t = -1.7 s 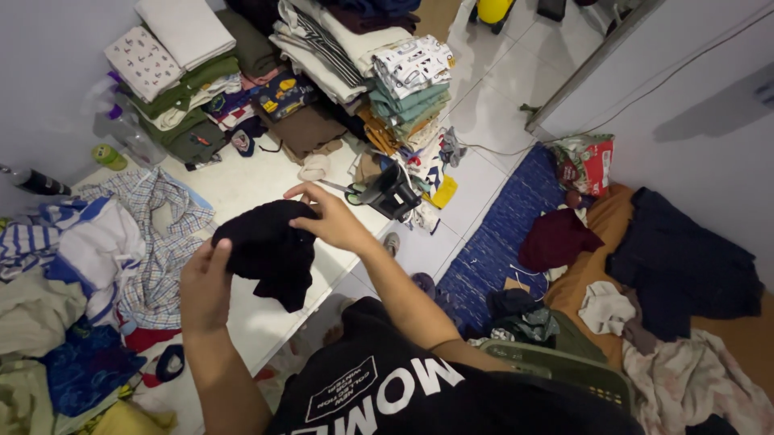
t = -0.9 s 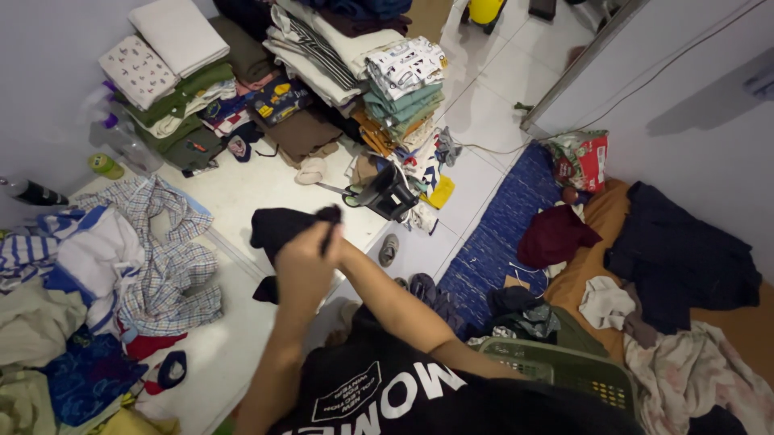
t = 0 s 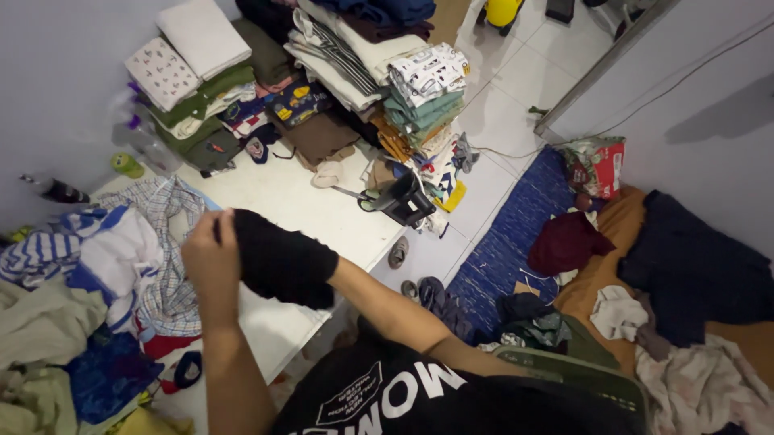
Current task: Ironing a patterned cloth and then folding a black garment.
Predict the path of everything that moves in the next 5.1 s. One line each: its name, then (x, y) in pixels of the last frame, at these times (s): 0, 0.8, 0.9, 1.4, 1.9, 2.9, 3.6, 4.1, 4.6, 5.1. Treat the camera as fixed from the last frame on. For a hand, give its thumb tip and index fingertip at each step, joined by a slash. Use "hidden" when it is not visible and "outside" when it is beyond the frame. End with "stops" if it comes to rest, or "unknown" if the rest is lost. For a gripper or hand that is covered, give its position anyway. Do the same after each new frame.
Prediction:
small black pants: (278, 260) (290, 226) (283, 227) (269, 234) (282, 230) (264, 254) (260, 278) (262, 272) (292, 272) (299, 249)
left hand: (232, 211)/(229, 215) (271, 239)/(290, 261) (270, 241)/(289, 250) (285, 253)/(265, 238) (276, 251)/(286, 240) (166, 284)/(179, 285) (128, 337)/(144, 323) (144, 300)/(161, 275) (288, 244)/(290, 262) (372, 271)/(358, 273)
right hand: (262, 247)/(259, 242) (285, 223)/(280, 235) (280, 235)/(273, 233) (274, 233)/(258, 227) (293, 227)/(272, 223) (350, 186)/(339, 185) (414, 156)/(404, 150) (366, 173)/(369, 168) (289, 281)/(279, 276) (278, 251)/(255, 226)

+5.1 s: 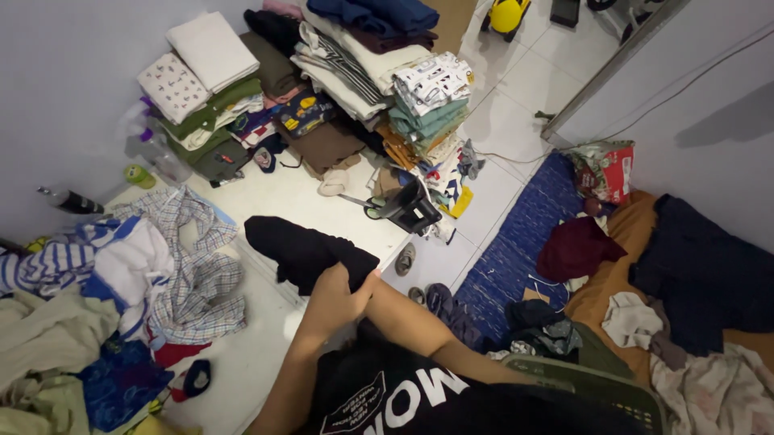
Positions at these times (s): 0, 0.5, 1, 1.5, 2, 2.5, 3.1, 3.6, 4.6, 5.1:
small black pants: (307, 254) (329, 264) (283, 283) (267, 288) (239, 293) (262, 284) (256, 283) (255, 291) (255, 289) (309, 290)
left hand: (380, 274)/(366, 276) (399, 312)/(375, 319) (217, 251)/(237, 282) (169, 274)/(192, 278) (77, 345)/(98, 331) (119, 313)/(139, 308) (97, 326)/(117, 319) (92, 329)/(113, 322) (120, 308)/(140, 302) (299, 255)/(292, 236)
right hand: (287, 256)/(263, 232) (375, 315)/(363, 297) (287, 229)/(257, 230) (277, 261)/(256, 251) (319, 205)/(312, 215) (357, 178)/(337, 198) (364, 172)/(348, 189) (394, 163)/(351, 189) (347, 184)/(341, 193) (280, 224)/(266, 223)

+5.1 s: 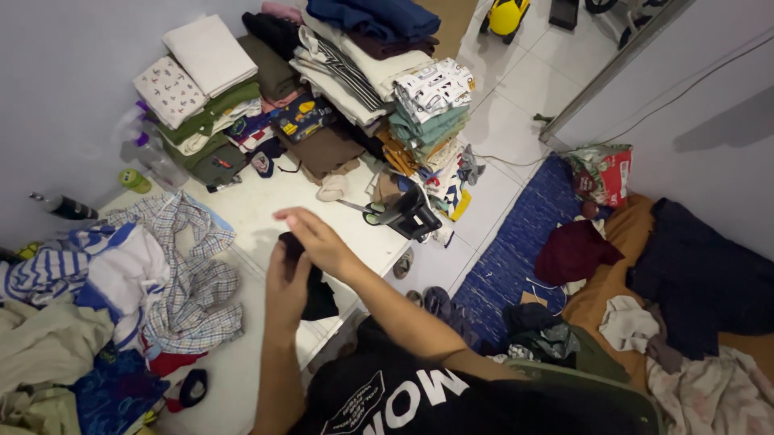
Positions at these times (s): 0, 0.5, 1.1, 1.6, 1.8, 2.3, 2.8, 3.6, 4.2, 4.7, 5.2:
small black pants: (314, 290) (323, 264) (303, 252) (316, 269) (317, 267) (305, 250) (326, 261) (314, 246) (327, 257) (320, 247) (301, 238)
left hand: (305, 256)/(298, 236) (330, 254)/(334, 249) (308, 247)/(298, 232) (317, 274)/(322, 265) (321, 267)/(321, 256) (313, 257)/(309, 250) (344, 282)/(334, 277) (339, 262)/(325, 263) (357, 290)/(342, 264) (350, 276)/(333, 262) (331, 259)/(310, 226)
right hand: (286, 224)/(272, 223) (327, 195)/(301, 192) (308, 207)/(276, 202) (322, 195)/(286, 188) (327, 188)/(289, 179) (317, 204)/(291, 180) (358, 180)/(331, 156) (337, 197)/(323, 167) (365, 180)/(358, 153) (347, 189)/(343, 159) (327, 208)/(322, 174)

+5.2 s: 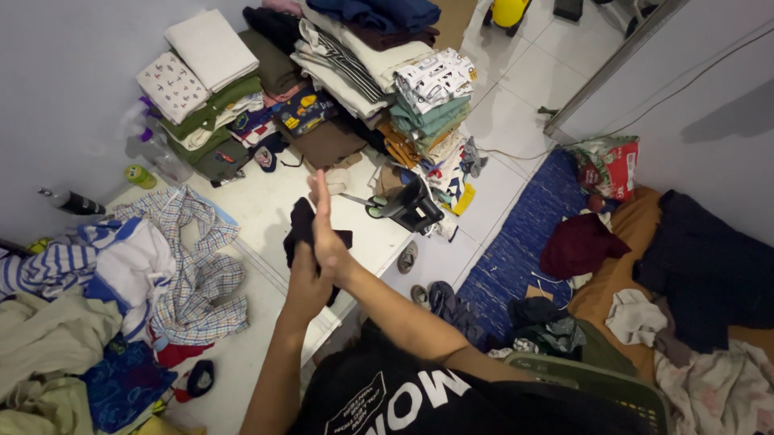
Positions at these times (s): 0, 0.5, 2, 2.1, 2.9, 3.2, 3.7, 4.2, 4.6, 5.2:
small black pants: (304, 236) (313, 241) (301, 249) (296, 247) (264, 226) (261, 235) (271, 246) (273, 240) (268, 222) (241, 249)
left hand: (334, 257)/(312, 223) (327, 255)/(332, 263) (313, 242)/(306, 238) (316, 243)/(301, 227) (274, 233)/(255, 230) (244, 234)/(229, 234) (254, 241)/(234, 237) (257, 238)/(238, 227) (219, 238)/(208, 228) (180, 282)/(134, 284)
right hand: (329, 206)/(323, 171) (336, 197)/(330, 167) (283, 228)/(281, 184) (287, 223)/(281, 186) (295, 239)/(283, 209) (309, 228)/(288, 200) (312, 224)/(303, 210) (301, 207)/(307, 196) (319, 148)/(322, 139) (288, 189)/(275, 197)

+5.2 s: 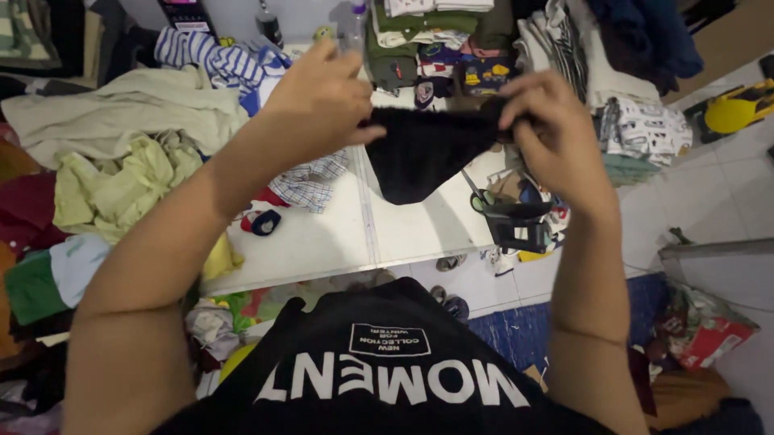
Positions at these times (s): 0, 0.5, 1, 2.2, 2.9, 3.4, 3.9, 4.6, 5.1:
small black pants: (426, 147) (403, 211) (446, 84) (378, 177) (360, 178) stops
black clothes iron: (518, 225) (518, 225) (518, 225) (518, 225) (509, 207) (435, 186) (356, 214) (358, 195) (385, 179)
left hand: (374, 136)/(348, 112) (367, 184)/(352, 164) (405, 66)/(402, 43) (354, 232)/(345, 208) (339, 233)/(329, 203) (354, 241)/(335, 217) (345, 223)/(330, 195) (359, 231)/(327, 202) (358, 232)/(328, 203)
right hand: (523, 125)/(513, 123) (485, 203)/(488, 192) (515, 72)/(524, 43) (457, 232)/(463, 230) (510, 212)/(509, 211) (441, 185)/(453, 187) (336, 210)/(353, 194) (346, 188)/(365, 172) (368, 166)/(386, 154)

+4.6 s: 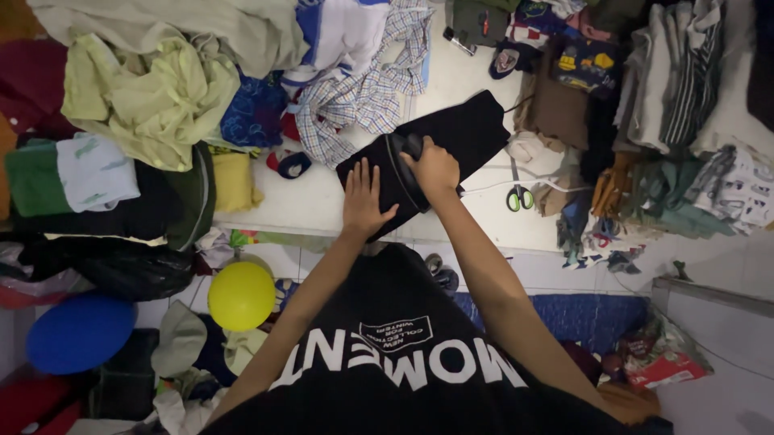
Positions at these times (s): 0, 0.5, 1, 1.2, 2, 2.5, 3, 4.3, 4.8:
black clothes iron: (411, 168) (446, 158) (466, 144) (472, 140) (516, 144) (559, 209) (565, 218) (583, 236) (583, 236)
left hand: (398, 205)/(374, 164) (398, 207)/(375, 165) (390, 210)/(369, 166) (390, 209)/(369, 166) (390, 206)/(368, 162) (384, 201)/(362, 158) (372, 197)/(361, 164) (374, 217)/(371, 171) (375, 219)/(372, 171)
right hand: (401, 156)/(426, 143) (433, 139)/(456, 129) (454, 123)/(480, 126) (464, 123)/(489, 122) (521, 136)/(525, 142) (559, 217)/(565, 217) (562, 234)/(569, 231) (484, 141)/(523, 118) (489, 136)/(500, 142)

